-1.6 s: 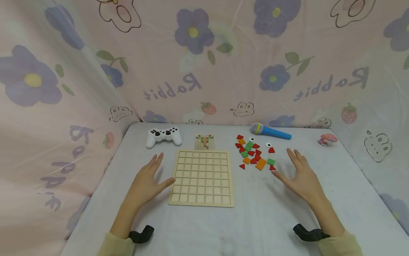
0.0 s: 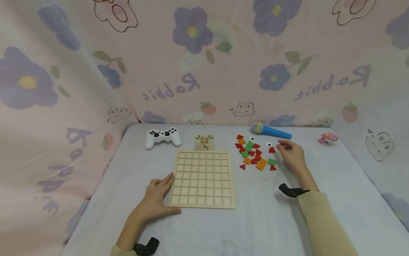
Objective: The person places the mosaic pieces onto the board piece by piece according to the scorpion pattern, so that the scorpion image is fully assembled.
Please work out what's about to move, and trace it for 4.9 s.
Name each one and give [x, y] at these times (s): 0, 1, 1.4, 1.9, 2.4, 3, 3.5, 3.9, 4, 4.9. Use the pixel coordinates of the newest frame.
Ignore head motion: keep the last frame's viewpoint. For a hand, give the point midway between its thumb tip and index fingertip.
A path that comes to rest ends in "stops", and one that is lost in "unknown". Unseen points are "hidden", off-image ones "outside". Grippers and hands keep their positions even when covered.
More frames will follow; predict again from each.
red quarter-circle mosaic piece: [272, 150] [271, 149] [271, 151] [269, 151] [267, 151] [270, 150] [262, 152] [244, 155] [239, 155] [224, 161]
right hand: [281, 143] [276, 150] [275, 152] [275, 151] [271, 152] [271, 152] [263, 153] [244, 156] [240, 157] [224, 163]

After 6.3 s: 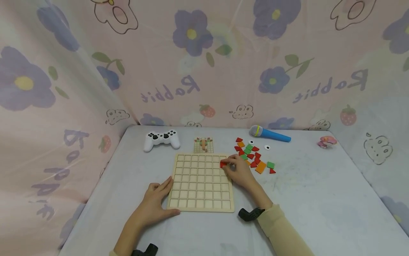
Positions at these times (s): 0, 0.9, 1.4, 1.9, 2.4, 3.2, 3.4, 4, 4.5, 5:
red quarter-circle mosaic piece: [258, 156] [258, 156] [258, 156] [258, 156] [258, 156] [258, 154] [257, 155] [257, 154] [252, 154] [233, 153]
right hand: [224, 165] [224, 165] [226, 160] [250, 150] [262, 154] [261, 155] [262, 156] [260, 156] [256, 155] [236, 155]

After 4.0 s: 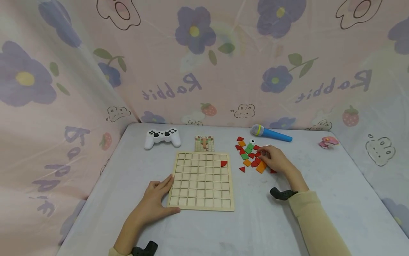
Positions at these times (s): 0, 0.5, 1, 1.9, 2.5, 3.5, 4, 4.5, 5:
red quarter-circle mosaic piece: [258, 154] [253, 153] [234, 152] [220, 154] [217, 157] stops
right hand: [261, 155] [257, 154] [237, 154] [222, 155] [220, 157] stops

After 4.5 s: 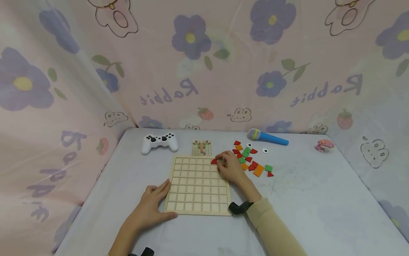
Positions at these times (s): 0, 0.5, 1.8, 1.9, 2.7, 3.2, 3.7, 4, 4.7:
right hand: [218, 161] [217, 162] [259, 157] [264, 158] [276, 166] [273, 169] [272, 169] [274, 167] [273, 164]

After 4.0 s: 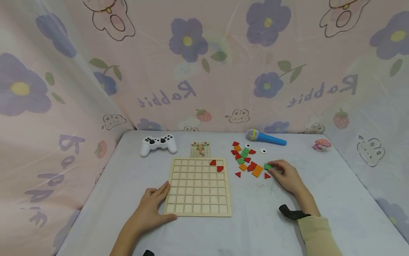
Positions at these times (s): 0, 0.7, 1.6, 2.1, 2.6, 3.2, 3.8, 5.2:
green square mosaic piece: [268, 166] [267, 164] [228, 161] [215, 165] [214, 168] stops
right hand: [272, 168] [271, 164] [231, 163] [218, 167] [216, 169] stops

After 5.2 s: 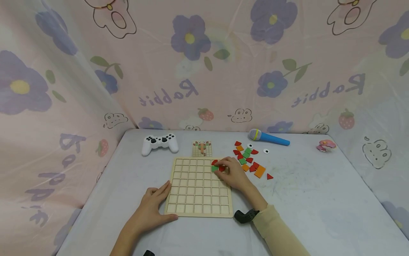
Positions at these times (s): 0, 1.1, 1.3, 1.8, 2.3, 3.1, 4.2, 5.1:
right hand: [216, 170] [216, 170] [217, 168] [226, 166] [244, 161] [260, 159] [265, 155] [268, 152]

